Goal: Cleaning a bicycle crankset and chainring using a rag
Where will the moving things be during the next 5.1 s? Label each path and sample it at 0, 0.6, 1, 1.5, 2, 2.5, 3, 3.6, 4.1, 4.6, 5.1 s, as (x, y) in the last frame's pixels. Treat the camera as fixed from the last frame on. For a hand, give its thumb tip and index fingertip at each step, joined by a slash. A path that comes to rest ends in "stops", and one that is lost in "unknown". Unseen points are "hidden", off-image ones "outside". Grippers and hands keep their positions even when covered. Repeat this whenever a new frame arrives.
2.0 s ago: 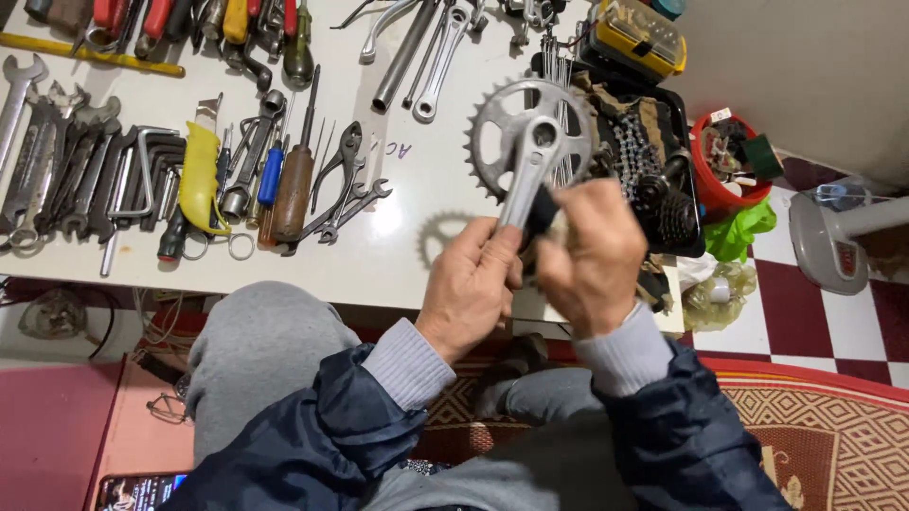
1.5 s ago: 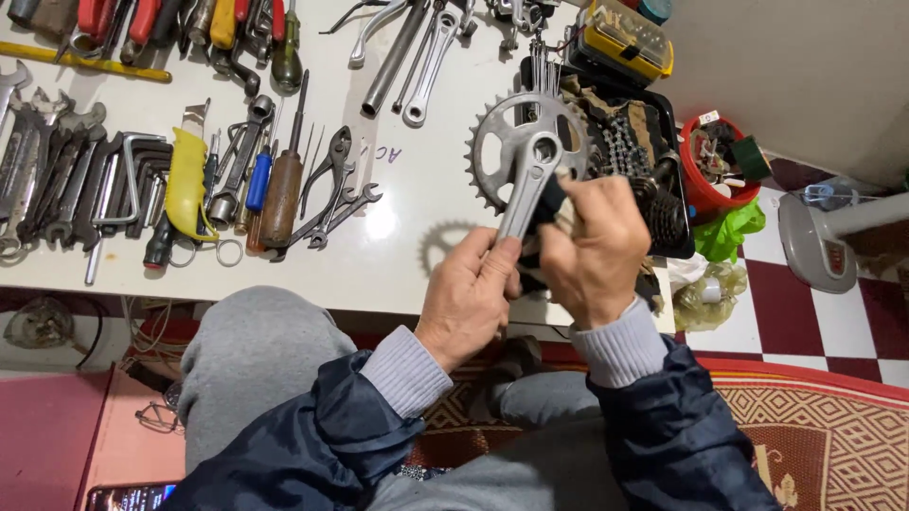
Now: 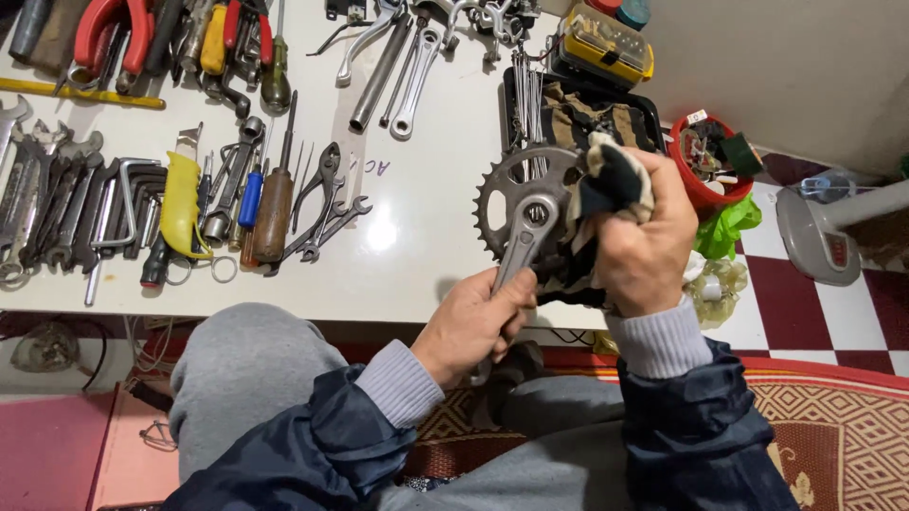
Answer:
silver bicycle crank arm with chainring: (531, 221) (528, 220) (542, 229) (520, 218) (513, 231) (528, 220) (500, 226) (488, 226) (515, 212) (484, 219) (500, 214)
black and beige striped rag: (602, 192) (572, 182) (651, 159) (556, 203) (531, 206) (577, 210) (532, 213) (514, 212) (566, 206) (506, 212) (529, 211)
left hand: (527, 267)/(528, 307) (513, 265)/(491, 303) (519, 274)/(501, 302) (512, 265)/(488, 290) (519, 272)/(483, 299) (521, 265)/(484, 291) (504, 269)/(469, 289) (488, 272)/(463, 279) (508, 261)/(471, 283) (490, 264)/(463, 281) (498, 262)/(468, 278)
right hand: (598, 196)/(616, 153) (570, 182)/(588, 130) (653, 134)/(640, 128) (600, 218)/(563, 170) (559, 190)/(530, 185) (613, 195)/(581, 175) (534, 197)/(520, 190) (506, 216)/(506, 218) (571, 178)/(582, 166) (526, 214)/(505, 202) (537, 210)/(526, 195)

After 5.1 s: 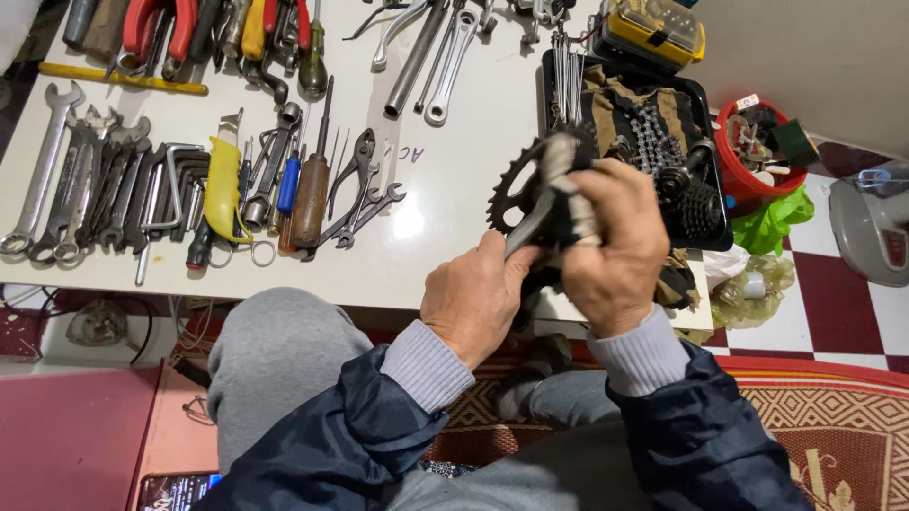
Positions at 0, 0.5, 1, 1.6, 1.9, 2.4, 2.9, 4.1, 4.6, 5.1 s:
silver bicycle crank arm with chainring: (535, 204) (536, 213) (515, 212) (532, 210) (521, 212) (539, 207) (554, 214) (539, 214) (531, 218) (510, 236)
black and beige striped rag: (568, 202) (574, 201) (530, 181) (562, 184) (538, 180) (627, 167) (631, 174) (566, 181) (549, 180) (502, 191)
left hand: (532, 253)/(499, 269) (532, 261)/(504, 276) (521, 262)/(497, 279) (531, 262)/(498, 281) (522, 264)/(497, 279) (532, 257)/(499, 287) (540, 263)/(517, 296) (534, 266)/(505, 288) (524, 268)/(497, 286) (503, 281)/(490, 285)
right hand: (576, 201)/(566, 184) (586, 198)/(580, 184) (537, 180)/(533, 176) (575, 170)/(560, 163) (550, 180)/(537, 176) (621, 145)/(633, 124) (628, 142)/(640, 123) (590, 172)/(565, 159) (581, 192)/(548, 174) (531, 206)/(502, 205)

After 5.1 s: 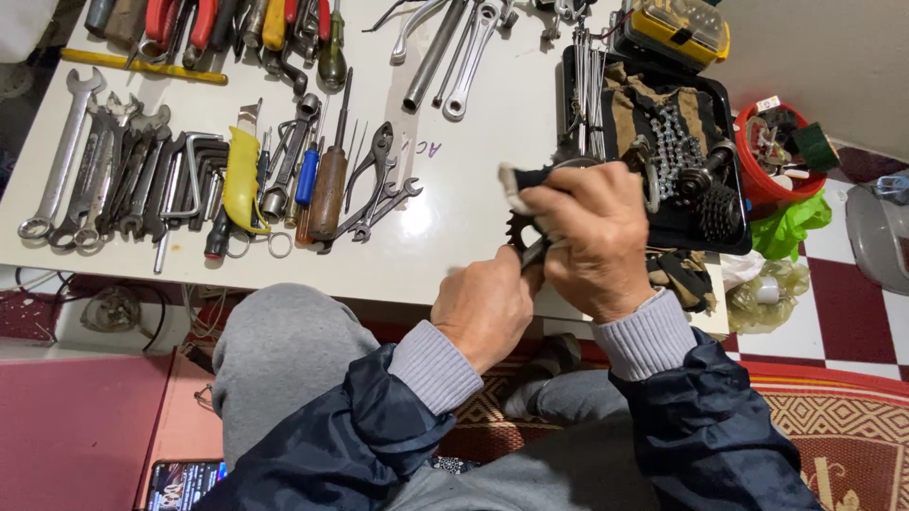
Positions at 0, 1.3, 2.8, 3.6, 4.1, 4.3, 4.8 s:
silver bicycle crank arm with chainring: (528, 233) (556, 194) (561, 193) (548, 179) (541, 174) (554, 181) (546, 175)
black and beige striped rag: (525, 187) (606, 216) (595, 203) (580, 218) (560, 232) (604, 210) (579, 214)
left hand: (520, 278)/(507, 282) (553, 244)/(516, 271) (551, 236)/(525, 279) (540, 229)/(530, 267) (538, 217)/(529, 267) (546, 226)/(536, 273) (540, 220)/(536, 268)
right hand: (554, 203)/(525, 201) (626, 196)/(616, 182) (613, 225)/(603, 180) (606, 227)/(593, 190) (589, 227)/(566, 210) (620, 200)/(604, 181) (607, 227)/(595, 178)

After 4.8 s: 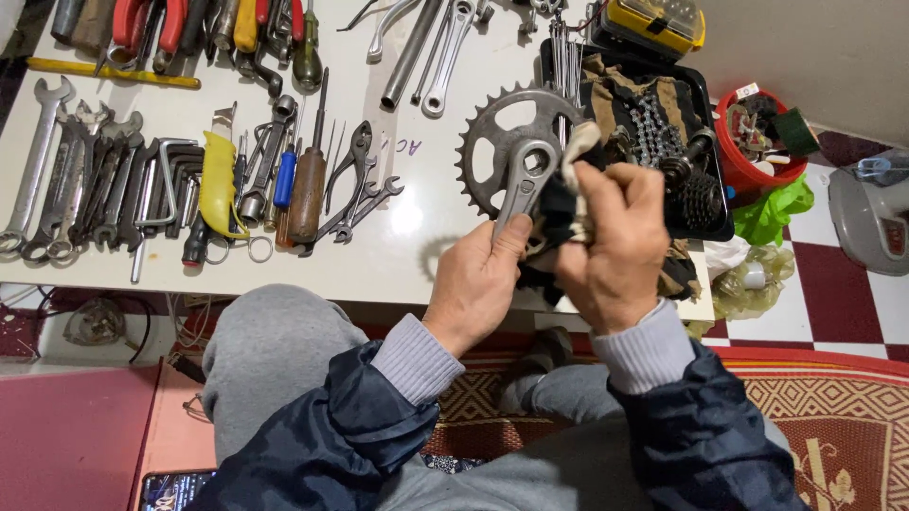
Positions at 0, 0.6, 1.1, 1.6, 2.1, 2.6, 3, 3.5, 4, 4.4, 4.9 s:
silver bicycle crank arm with chainring: (525, 169) (508, 162) (510, 160) (519, 163) (505, 158) (516, 165) (508, 160) (519, 169) (533, 176) (534, 179) (544, 195)
black and beige striped rag: (561, 207) (529, 244) (530, 241) (546, 229) (534, 238) (565, 194) (533, 232) (566, 204) (592, 188) (584, 199) (586, 190)
left hand: (521, 214)/(520, 263) (509, 206)/(517, 260) (507, 205)/(514, 261) (509, 207)/(522, 259) (498, 202)/(510, 255) (508, 210)/(518, 259) (501, 203)/(512, 256) (509, 212)/(520, 261) (521, 229)/(523, 265) (523, 235)/(517, 271) (531, 249)/(509, 283)
right hand: (589, 219)/(575, 170) (558, 238)/(525, 210) (555, 244)/(530, 212) (584, 234)/(554, 195) (562, 240)/(533, 211) (590, 195)/(575, 157) (563, 258)/(538, 207) (585, 193)/(578, 173) (602, 156)/(611, 130) (614, 225)/(607, 153) (607, 181)/(595, 129)

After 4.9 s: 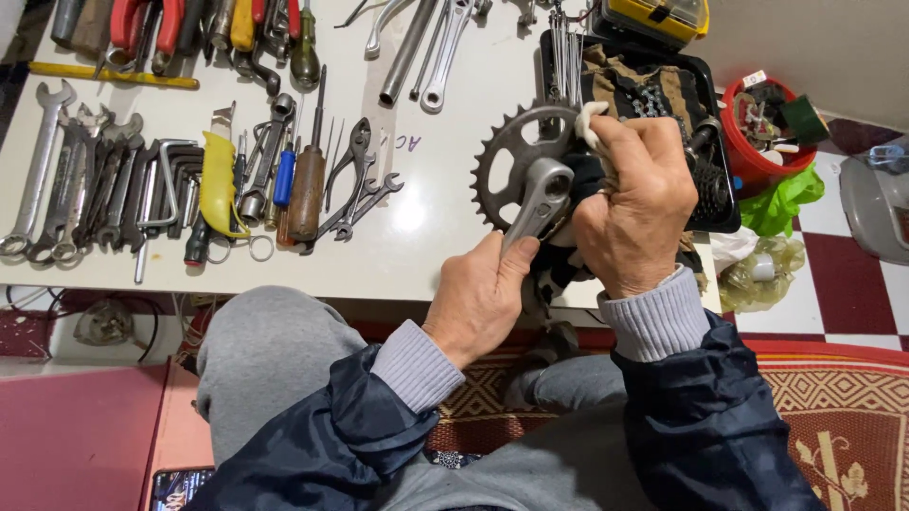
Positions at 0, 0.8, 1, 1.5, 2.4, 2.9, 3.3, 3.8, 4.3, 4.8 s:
silver bicycle crank arm with chainring: (543, 187) (522, 166) (509, 156) (513, 163) (519, 166) (518, 163) (523, 161) (506, 160) (507, 163) (512, 165)
black and beige striped rag: (584, 182) (563, 226) (592, 255) (563, 206) (541, 223) (539, 225) (584, 189) (584, 240) (543, 200) (540, 223)
left hand: (530, 242)/(508, 277) (514, 219)/(508, 261) (502, 205)/(512, 251) (506, 209)/(509, 262) (504, 209)/(508, 257) (506, 208)/(508, 251) (512, 211)/(513, 254) (498, 206)/(500, 243) (500, 209)/(502, 249) (505, 207)/(511, 252)
right hand: (605, 172)/(592, 119) (592, 225)/(578, 188) (617, 215)/(621, 177) (562, 213)/(566, 164) (558, 218)/(549, 197) (559, 228)/(544, 202) (599, 173)/(606, 142) (613, 190)/(609, 172) (530, 212)/(549, 159) (556, 216)/(544, 191)

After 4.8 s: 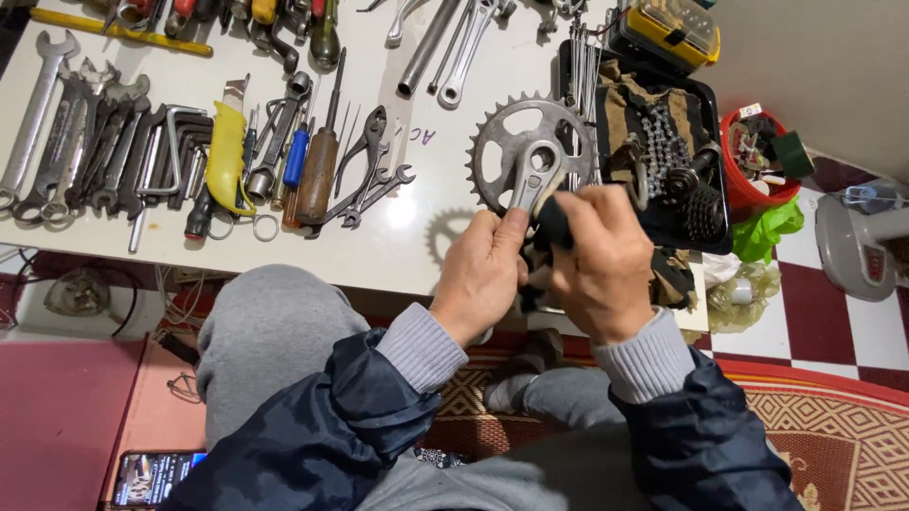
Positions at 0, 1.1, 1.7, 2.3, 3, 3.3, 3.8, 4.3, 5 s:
silver bicycle crank arm with chainring: (534, 166) (551, 185) (582, 177) (578, 177) (567, 178) (577, 176) (578, 175) (567, 175) (571, 162)
black and beige striped rag: (551, 227) (603, 190) (625, 198) (617, 198) (596, 207) (617, 186) (627, 180) (601, 203) (599, 190)
left hand: (524, 207)/(522, 252) (535, 245)/(511, 245) (558, 249)/(549, 282) (558, 253)/(551, 284) (551, 247)/(544, 276) (558, 249)/(549, 279) (557, 248)/(550, 278) (554, 245)/(549, 271) (556, 240)/(550, 271)
right hand: (567, 221)/(559, 195) (581, 179)/(605, 154) (604, 185)/(622, 167) (600, 175)/(615, 163) (574, 191)/(592, 176) (606, 170)/(618, 155) (613, 157)/(625, 147) (576, 186)/(596, 166) (648, 169)/(606, 181)

